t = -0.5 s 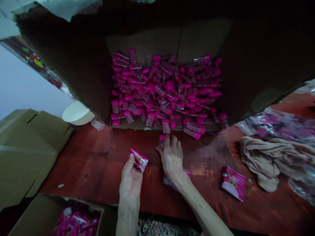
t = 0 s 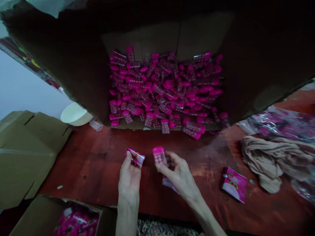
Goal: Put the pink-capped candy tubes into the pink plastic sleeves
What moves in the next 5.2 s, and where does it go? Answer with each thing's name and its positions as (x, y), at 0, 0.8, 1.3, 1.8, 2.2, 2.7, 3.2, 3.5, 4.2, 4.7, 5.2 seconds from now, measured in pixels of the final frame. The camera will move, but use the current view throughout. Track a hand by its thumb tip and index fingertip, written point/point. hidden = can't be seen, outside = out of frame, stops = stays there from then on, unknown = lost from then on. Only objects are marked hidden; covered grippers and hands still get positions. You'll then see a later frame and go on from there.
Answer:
pink printed plastic sleeve: (135, 157) (155, 156) (157, 154) (162, 156) (164, 158) (163, 159) (161, 157) (164, 157) (163, 162) (159, 164) (156, 160)
pink-capped candy tube: (159, 158) (167, 170) (169, 170) (171, 171) (172, 173) (172, 172) (172, 172) (175, 172) (173, 176) stops
left hand: (131, 151)/(134, 150) (149, 152)/(151, 154) (165, 158)/(162, 154) (169, 163)/(168, 159) (167, 164)/(170, 160) (168, 163)/(171, 162) (169, 164)/(169, 159) (166, 164)/(172, 161) (168, 170)/(171, 166) (163, 169)/(168, 167) (155, 166)/(162, 167)
right hand: (158, 162)/(158, 155) (164, 178)/(163, 166) (168, 179)/(165, 163) (171, 181)/(169, 166) (169, 182)/(166, 170) (169, 180)/(164, 172) (171, 180)/(169, 170) (170, 180)/(169, 172) (168, 182)/(167, 177) (169, 183)/(165, 177) (168, 182)/(166, 163)

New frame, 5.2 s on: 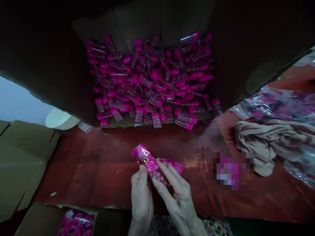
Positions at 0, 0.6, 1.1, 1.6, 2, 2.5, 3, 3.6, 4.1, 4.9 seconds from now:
pink printed plastic sleeve: (145, 158) (146, 157) (147, 157) (148, 159) (150, 157) (150, 159) (148, 160) (143, 164) (147, 166) (146, 163)
left hand: (143, 164)/(152, 164) (147, 160)/(152, 158) (148, 162)/(154, 157) (153, 166)/(155, 159) (151, 162)/(161, 157) (153, 166)/(163, 163) (151, 167)/(157, 159) (139, 162)/(143, 163) (142, 155)/(148, 157) (148, 169)/(149, 165)
right hand: (158, 180)/(155, 160) (157, 175)/(156, 169) (157, 176)/(154, 171) (161, 178)/(156, 170) (157, 176)/(151, 172) (158, 180)/(153, 177) (158, 180)/(154, 171) (156, 184)/(152, 170) (158, 178)/(151, 174) (159, 180)/(156, 163)

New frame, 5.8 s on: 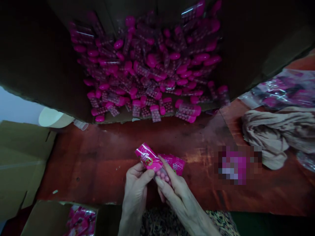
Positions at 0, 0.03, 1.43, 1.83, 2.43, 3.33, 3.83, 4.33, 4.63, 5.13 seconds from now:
pink printed plastic sleeve: (149, 158) (149, 158) (148, 156) (147, 158) (144, 166) (142, 162) (145, 159) (151, 161) (153, 162) (156, 157)
pink-capped candy tube: (160, 170) (160, 170) (160, 168) (159, 171) (157, 176) (163, 172) (166, 165) (167, 168) (169, 170) (172, 168)
left hand: (154, 170)/(153, 163) (155, 171)/(154, 164) (154, 163)/(157, 165) (153, 165)/(154, 166) (147, 168)/(143, 164) (143, 159)/(146, 161) (146, 156)/(147, 156) (151, 157)/(153, 154) (151, 155)/(155, 154) (159, 161)/(159, 157)
right hand: (160, 177)/(158, 157) (160, 177)/(159, 157) (160, 173)/(159, 153) (160, 177)/(157, 154) (156, 182)/(156, 184) (165, 175)/(158, 166) (168, 167)/(162, 158) (165, 170)/(159, 160) (168, 171)/(160, 156) (169, 168)/(165, 159)

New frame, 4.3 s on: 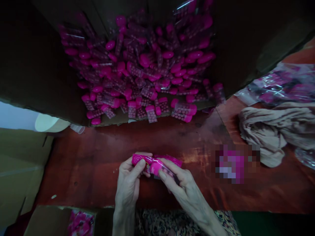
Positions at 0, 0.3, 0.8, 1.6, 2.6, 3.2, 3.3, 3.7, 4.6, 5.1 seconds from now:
pink printed plastic sleeve: (146, 163) (148, 165) (151, 159) (151, 152) (154, 153) (151, 150) (150, 150) (151, 150) (150, 150) (146, 150)
pink-capped candy tube: (162, 170) (164, 173) (167, 170) (164, 168) (165, 167) (162, 166) (162, 166) (163, 165) (161, 162) (157, 163)
left hand: (145, 159)/(148, 156) (146, 158)/(150, 156) (153, 164)/(154, 159) (160, 160)/(160, 160) (165, 162)/(166, 161) (156, 161)/(163, 162) (155, 161)/(162, 162) (157, 160)/(160, 154) (155, 157)/(160, 154) (149, 156)/(155, 153)
right hand: (160, 172)/(155, 163) (163, 174)/(155, 158) (164, 170)/(160, 161) (161, 174)/(158, 169) (163, 171)/(158, 165) (166, 175)/(157, 173) (167, 172)/(158, 174) (168, 170)/(159, 171) (167, 167)/(157, 167) (161, 169)/(154, 172)

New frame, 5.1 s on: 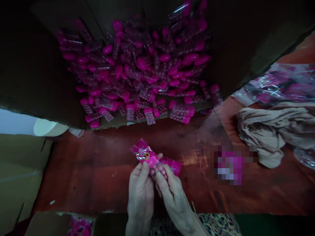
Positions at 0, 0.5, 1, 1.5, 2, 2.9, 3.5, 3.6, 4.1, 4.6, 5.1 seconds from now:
pink printed plastic sleeve: (144, 153) (146, 155) (149, 150) (140, 164) (122, 185) (155, 178) (167, 188) (168, 194) (157, 178) (131, 160) (138, 166)
pink-capped candy tube: (156, 167) (156, 166) (160, 162) (157, 176) (150, 184) (154, 206) (153, 194) (154, 202) (150, 205) (143, 181) (153, 177)
left hand: (147, 160)/(154, 156) (151, 161)/(156, 157) (152, 161)/(161, 157) (145, 173)/(154, 168) (135, 205)/(148, 191) (166, 206)/(159, 181) (169, 199)/(165, 185) (165, 201)/(168, 184) (145, 189)/(152, 185) (127, 174)/(137, 169) (140, 180)/(149, 170)
right hand: (159, 173)/(152, 175) (160, 175)/(152, 169) (165, 175)/(161, 161) (155, 190)/(150, 177) (157, 207)/(150, 181) (161, 189)/(161, 193) (175, 187)/(181, 152) (173, 176)/(179, 176) (186, 177)/(183, 163) (146, 191)/(142, 188) (154, 192)/(152, 172)

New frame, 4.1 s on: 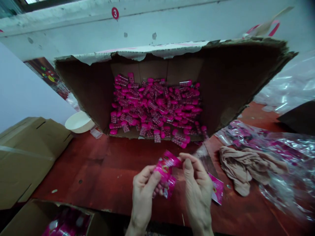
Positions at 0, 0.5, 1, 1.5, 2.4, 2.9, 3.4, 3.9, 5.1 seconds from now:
pink printed plastic sleeve: (166, 165) (152, 153) (154, 159) (149, 161) (150, 163) (146, 171) (150, 163) (143, 165) (149, 167)
pink-capped candy tube: (160, 181) (154, 170) (158, 175) (154, 176) (157, 181) (155, 188) (158, 178) (151, 182) (155, 183)
left hand: (159, 170)/(162, 171) (149, 159)/(154, 159) (155, 166)/(159, 164) (156, 167)/(161, 166) (150, 164)/(162, 164) (148, 172)/(158, 172) (152, 170)/(164, 169) (153, 168)/(159, 172) (142, 169)/(143, 155)
right hand: (183, 162)/(182, 159) (156, 176)/(152, 176) (158, 184)/(158, 172) (158, 184)/(152, 174) (158, 189)/(154, 179) (157, 193)/(149, 186) (163, 185)/(151, 182) (154, 186)/(146, 181) (160, 181)/(153, 193)

